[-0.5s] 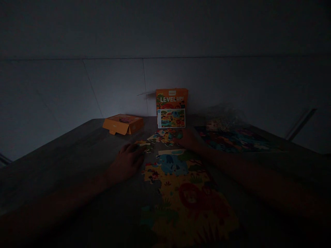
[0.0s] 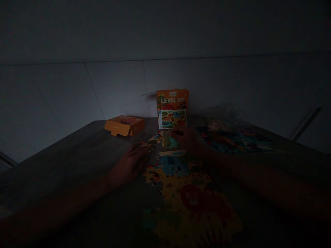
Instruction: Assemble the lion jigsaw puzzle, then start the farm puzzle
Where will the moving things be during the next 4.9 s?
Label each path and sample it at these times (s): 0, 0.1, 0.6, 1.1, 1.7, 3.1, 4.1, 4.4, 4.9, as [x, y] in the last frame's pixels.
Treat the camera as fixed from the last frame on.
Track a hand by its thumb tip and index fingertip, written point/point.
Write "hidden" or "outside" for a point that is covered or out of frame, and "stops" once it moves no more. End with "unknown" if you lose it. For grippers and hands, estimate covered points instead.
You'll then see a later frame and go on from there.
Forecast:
teal and green puzzle piece: [170, 141] [163, 155] [160, 155] [157, 160] [155, 181] [162, 180] [185, 146] [184, 144] [154, 185]
left hand: [145, 159]/[153, 147] [147, 163]/[155, 148] [147, 164]/[157, 151] [151, 170]/[149, 160] [150, 199]/[145, 182] [153, 199]/[159, 185] [154, 189]/[164, 180] [154, 189]/[163, 180] [153, 176]/[154, 169]
right hand: [169, 134]/[168, 136] [162, 147]/[160, 146] [162, 153]/[157, 146] [162, 154]/[155, 150] [162, 162]/[162, 168] [159, 202]/[156, 177] [190, 155]/[185, 147] [189, 153]/[181, 143] [158, 180]/[158, 175]

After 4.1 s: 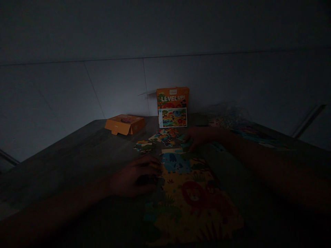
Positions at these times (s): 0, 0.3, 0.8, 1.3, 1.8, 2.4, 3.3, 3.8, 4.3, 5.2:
teal and green puzzle piece: [186, 144] [185, 142] [155, 183] [140, 196] [129, 222] [127, 228] [139, 222] [135, 212] [134, 215] [134, 215]
left hand: [155, 187]/[164, 178] [155, 187]/[164, 178] [154, 174]/[154, 168] [141, 195]/[135, 191] [127, 216]/[127, 217] [134, 217]/[126, 213] [143, 211]/[140, 210] [139, 205]/[135, 200] [138, 205]/[132, 201] [153, 177]/[162, 171]
right hand: [190, 153]/[186, 145] [190, 152]/[181, 142] [159, 178]/[158, 173] [152, 167]/[160, 176] [153, 168]/[162, 177] [153, 169]/[162, 177] [159, 170]/[165, 170] [162, 170]/[169, 171] [175, 143]/[180, 146] [175, 143]/[171, 136]

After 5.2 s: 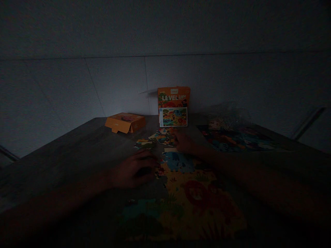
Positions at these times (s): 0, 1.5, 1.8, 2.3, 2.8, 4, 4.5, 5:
yellow puzzle piece with dark markings: [154, 143] [152, 145] [146, 145] [148, 145] [146, 146] [157, 182] [159, 182] [160, 185]
left hand: [153, 176]/[162, 170] [147, 152]/[150, 146] [144, 147]/[144, 144] [143, 153]/[148, 150] [143, 153]/[147, 149] [152, 198]/[164, 190] [150, 199]/[166, 191] [151, 205]/[165, 195]
right hand: [175, 143]/[171, 135] [165, 147]/[164, 145] [165, 148]/[163, 143] [170, 145]/[168, 136] [172, 145]/[169, 138] [172, 144]/[170, 141] stops

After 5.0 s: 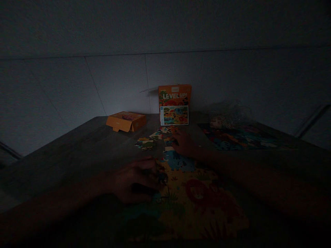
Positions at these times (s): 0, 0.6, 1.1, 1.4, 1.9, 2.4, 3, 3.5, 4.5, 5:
teal puzzle piece with red plant: hidden hidden hidden [181, 134] [181, 134] [182, 131] [152, 157] [154, 158] [156, 154] [156, 153]
left hand: [152, 203]/[166, 193] [152, 199]/[166, 195] [152, 198]/[166, 193] [154, 194]/[169, 186] [156, 188]/[173, 178] [156, 186]/[174, 176] [149, 158]/[156, 142] [150, 157]/[152, 151] [147, 155]/[152, 145] [147, 154]/[153, 146]
right hand: [173, 143]/[171, 140] [173, 143]/[171, 140] [173, 143]/[171, 140] [174, 143]/[170, 140] [181, 137]/[188, 136] [183, 134]/[184, 127] [160, 161]/[166, 165] [161, 154]/[162, 156] [163, 153]/[154, 150] [163, 151]/[157, 148]

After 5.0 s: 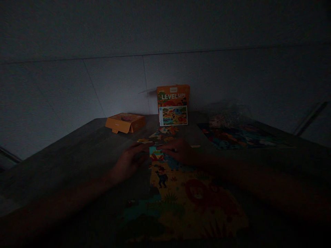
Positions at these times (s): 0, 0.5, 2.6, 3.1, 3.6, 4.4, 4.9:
teal puzzle piece with red plant: [156, 154] [154, 159] [98, 213] [105, 228] [103, 231] [106, 228] [108, 226]
left hand: [147, 155]/[153, 147] [147, 155]/[150, 152] [114, 207]/[114, 205] [118, 204]/[111, 208] [102, 215]/[111, 213] [113, 213]/[110, 208] [128, 208]/[122, 208]
right hand: [162, 151]/[157, 149] [162, 158]/[155, 150] [161, 163]/[159, 163] stops

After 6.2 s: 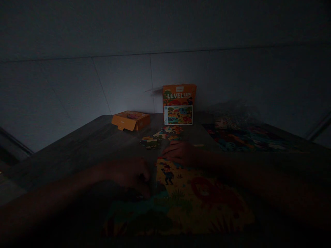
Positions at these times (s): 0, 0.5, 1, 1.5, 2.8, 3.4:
green puzzle piece with cream edge: [152, 144] [152, 144] [152, 144] [153, 145] [161, 148] [167, 137]
left hand: [149, 199]/[136, 194] [148, 197]/[136, 195] [154, 167]/[143, 172] [150, 150]/[151, 144] [148, 154]/[159, 152] [150, 154]/[162, 143]
right hand: [169, 158]/[162, 161] [168, 158]/[162, 160] [168, 158]/[162, 160] [168, 157]/[164, 159] [169, 153]/[162, 152] [173, 142]/[168, 137]

